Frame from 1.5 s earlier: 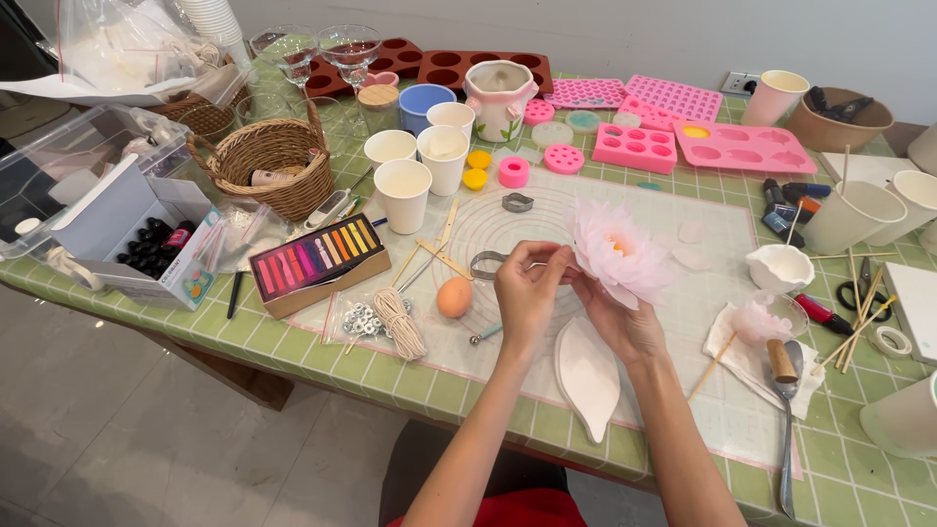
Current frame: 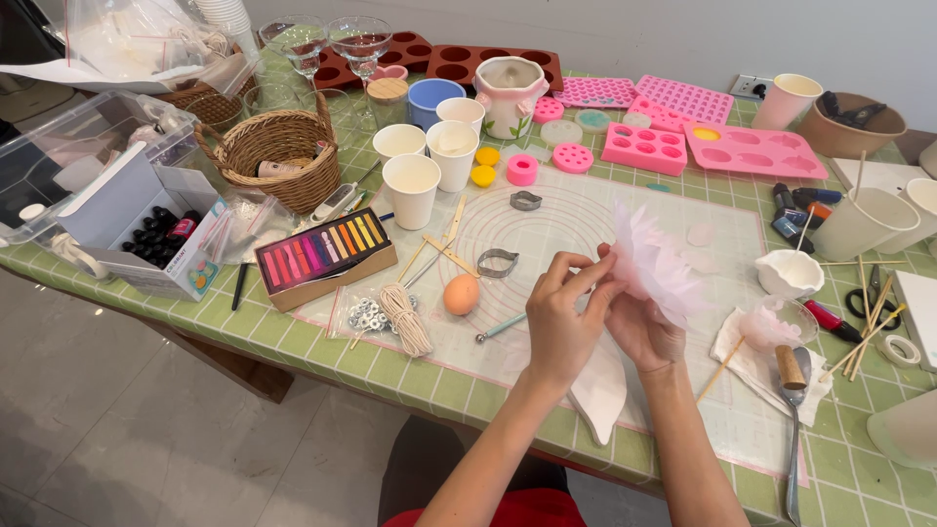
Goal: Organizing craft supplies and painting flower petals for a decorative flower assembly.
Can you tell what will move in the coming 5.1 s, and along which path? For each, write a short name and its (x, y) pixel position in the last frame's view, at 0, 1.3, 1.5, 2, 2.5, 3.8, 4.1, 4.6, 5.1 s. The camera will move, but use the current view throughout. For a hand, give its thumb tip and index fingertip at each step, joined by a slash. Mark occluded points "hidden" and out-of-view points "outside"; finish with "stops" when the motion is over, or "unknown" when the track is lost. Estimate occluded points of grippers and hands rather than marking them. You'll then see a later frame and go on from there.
large pale pink flower: (653, 265) (669, 303) (663, 301) (648, 293) (646, 288) (633, 282) (630, 284) (607, 245) (567, 231)
small pale pink petal: hidden hidden hidden hidden hidden (579, 299) (575, 301) (497, 281) (489, 288)
left hand: (620, 284)/(610, 257) (616, 322)/(608, 295) (613, 321)/(606, 293) (602, 318)/(599, 298) (602, 319)/(598, 301) (585, 311)/(578, 289) (583, 312)/(577, 291) (492, 295)/(486, 276) (472, 285)/(479, 276)
right hand: (655, 306)/(630, 244) (681, 285)/(638, 271) (662, 297)/(634, 273) (629, 290)/(621, 261) (647, 283)/(624, 257) (637, 283)/(622, 251) (636, 291)/(619, 254) (597, 271)/(604, 232) (552, 258)/(563, 232)

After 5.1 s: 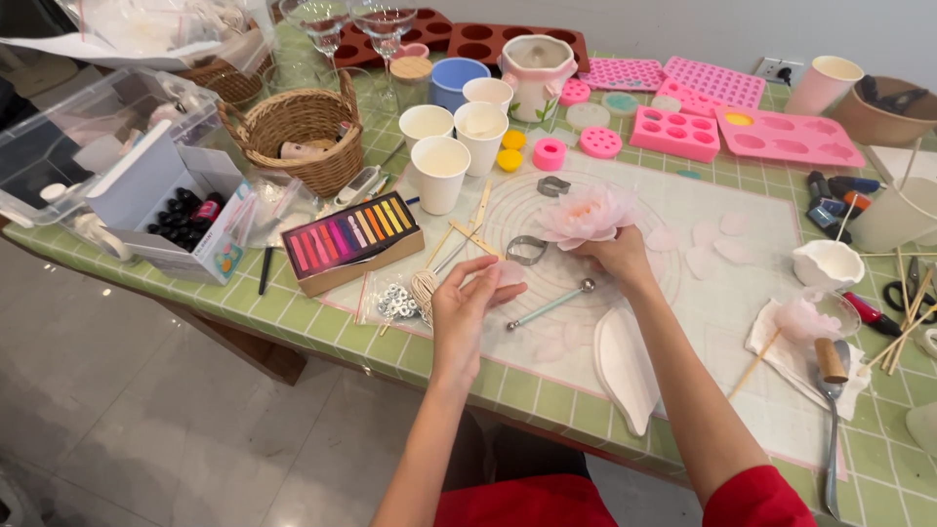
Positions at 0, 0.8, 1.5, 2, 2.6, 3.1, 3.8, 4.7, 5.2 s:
large pale pink flower: (586, 215) (579, 213) (573, 221) (590, 213) (618, 223) stops
small pale pink petal: (508, 272) (534, 340) hidden hidden hidden hidden hidden hidden hidden
white paper cup: (425, 124) (425, 124) (425, 124) (425, 124) (425, 124) (423, 131) (400, 117) (422, 133) (422, 133)
paper cup with pink petals: (488, 95) (488, 95) (488, 95) (488, 95) (488, 95) (488, 95) (488, 95) (503, 41) (635, 214)
left hand: (491, 269)/(498, 260) (534, 327)/(525, 324) (523, 334)/(526, 314) (556, 316)/(560, 308) (476, 178)/(473, 166) (400, 110)/(391, 105) (371, 108)/(372, 106) (474, 55)/(465, 64) (608, 182)/(591, 185)
right hand: (570, 242)/(582, 216) (616, 276)/(635, 243) (617, 221)/(634, 205) (649, 219)/(637, 220) (677, 226)/(681, 215) (708, 193)/(705, 173) (675, 204)/(666, 189) (672, 213)/(661, 198) (586, 240)/(674, 183)

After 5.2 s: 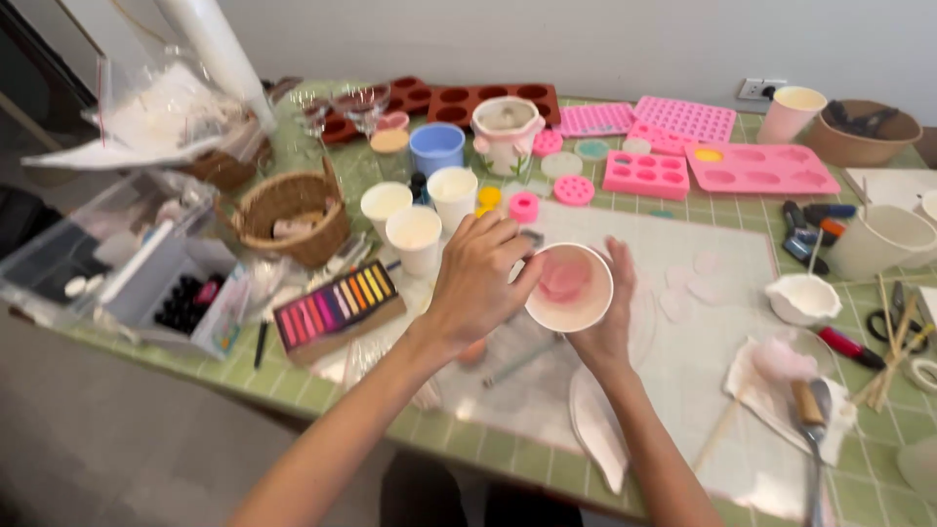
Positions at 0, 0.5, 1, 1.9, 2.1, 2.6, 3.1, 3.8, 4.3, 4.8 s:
paper cup with pink petals: (567, 288) (547, 337) (511, 348) (488, 348) (491, 356) (486, 358) (485, 364) (486, 366) (476, 368) (467, 354)
tray of pink and yellow pastels: (335, 305) (335, 305) (335, 305) (344, 298) (346, 298) (338, 288) (350, 293) (342, 297) (344, 300) (301, 279)
left hand: (538, 259)/(523, 262) (537, 348)/(546, 327) (515, 348)/(516, 337) (358, 332)/(352, 260) (358, 325)/(347, 252) (352, 309)/(334, 246) (365, 342)/(356, 247) (350, 335)/(349, 256) (351, 335)/(348, 260) (315, 309)/(303, 234)
right hand: (543, 301)/(619, 243) (526, 319)/(536, 273) (509, 347)/(505, 293) (486, 406)/(485, 338) (492, 413)/(487, 345) (486, 414)/(484, 348) (484, 420)/(484, 351) (485, 425)/(482, 355) (489, 419)/(488, 345) (527, 364)/(507, 316)

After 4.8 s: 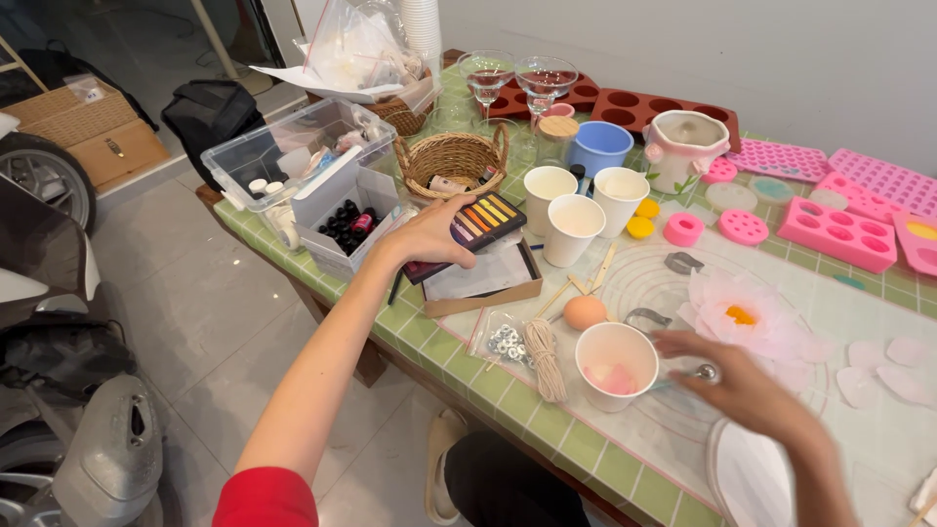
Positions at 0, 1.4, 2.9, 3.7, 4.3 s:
tray of pink and yellow pastels: (463, 236) (441, 205) (437, 195) (461, 203) (390, 256)
white-topped padding sheet: (480, 271) (479, 248) (500, 223) (463, 236) (388, 300)
left hand: (468, 267)/(471, 195) (450, 239)/(448, 167) (450, 231)/(437, 158) (486, 224)/(455, 168) (417, 281)/(389, 211)
right hand: (671, 387)/(658, 332) (498, 259)/(492, 233) (507, 209)/(506, 202) (529, 158)/(478, 184) (520, 299)/(478, 238)

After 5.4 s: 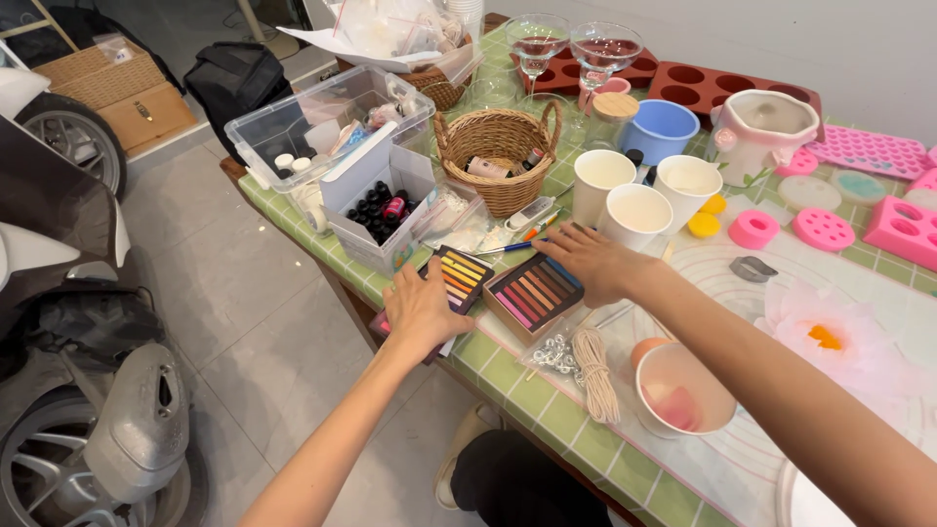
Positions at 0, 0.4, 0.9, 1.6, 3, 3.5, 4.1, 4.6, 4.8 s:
blue paintbrush: (511, 247) (511, 247) (515, 243) (539, 155) (528, 232) (536, 225) (539, 213) (546, 225) (547, 225)
small translucent pink petal: hidden hidden hidden hidden hidden hidden (683, 334) (685, 354) (681, 346)
left hand: (473, 327)/(432, 255) (491, 322)/(431, 256) (495, 248)/(495, 238) (512, 194)/(509, 184) (528, 250)/(539, 247) (530, 250)/(544, 247) (539, 243)/(544, 245) (541, 257)/(549, 252) (544, 256)/(551, 251)
right hand: (591, 294)/(537, 244) (651, 245)/(661, 153) (827, 401)/(814, 366) (674, 392)/(661, 372) (687, 371)/(658, 361) (685, 368)/(684, 364) (719, 333)/(713, 324) (708, 360)/(676, 342) (711, 372)/(668, 348)

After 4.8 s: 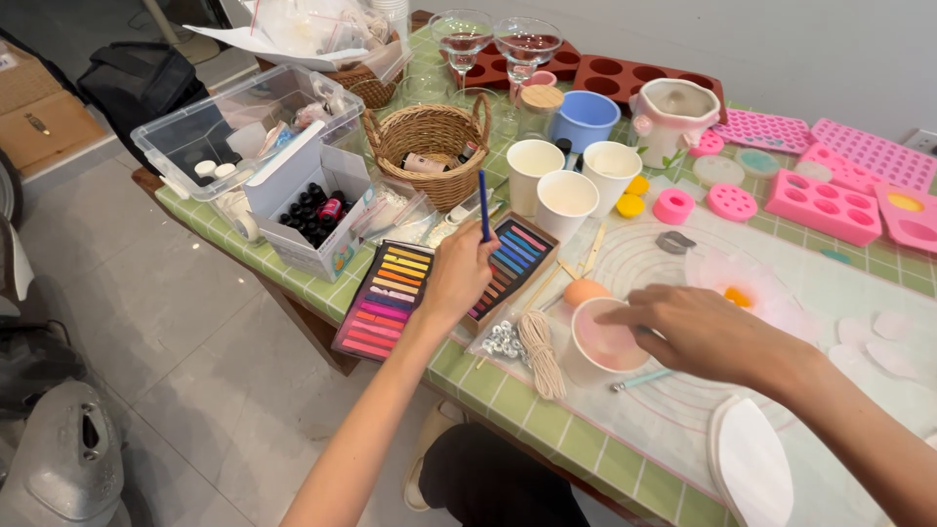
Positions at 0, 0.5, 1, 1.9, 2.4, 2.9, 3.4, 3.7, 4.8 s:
blue paintbrush: (485, 212) (507, 212) (496, 209) (426, 237) (509, 466) (497, 495) (550, 476) outside (591, 522)
small translucent pink petal: (616, 318) (585, 297) (590, 307) (603, 330) (623, 390) (630, 409) (623, 397) (630, 391) (651, 396)
left hand: (486, 243)/(492, 238) (508, 247)/(509, 243) (492, 238)/(505, 219) (466, 242)/(469, 239) (571, 443)/(573, 430) (562, 468)/(565, 459) (623, 462)/(620, 453) (639, 480)/(633, 472) (656, 470)/(655, 465)
right hand: (644, 339)/(605, 321) (594, 288)/(584, 282) (573, 328)/(561, 314) (629, 315)/(604, 305) (650, 397)/(631, 369) (661, 412)/(624, 387) (661, 411)/(625, 372) (666, 408)/(632, 373) (685, 400)/(652, 370)

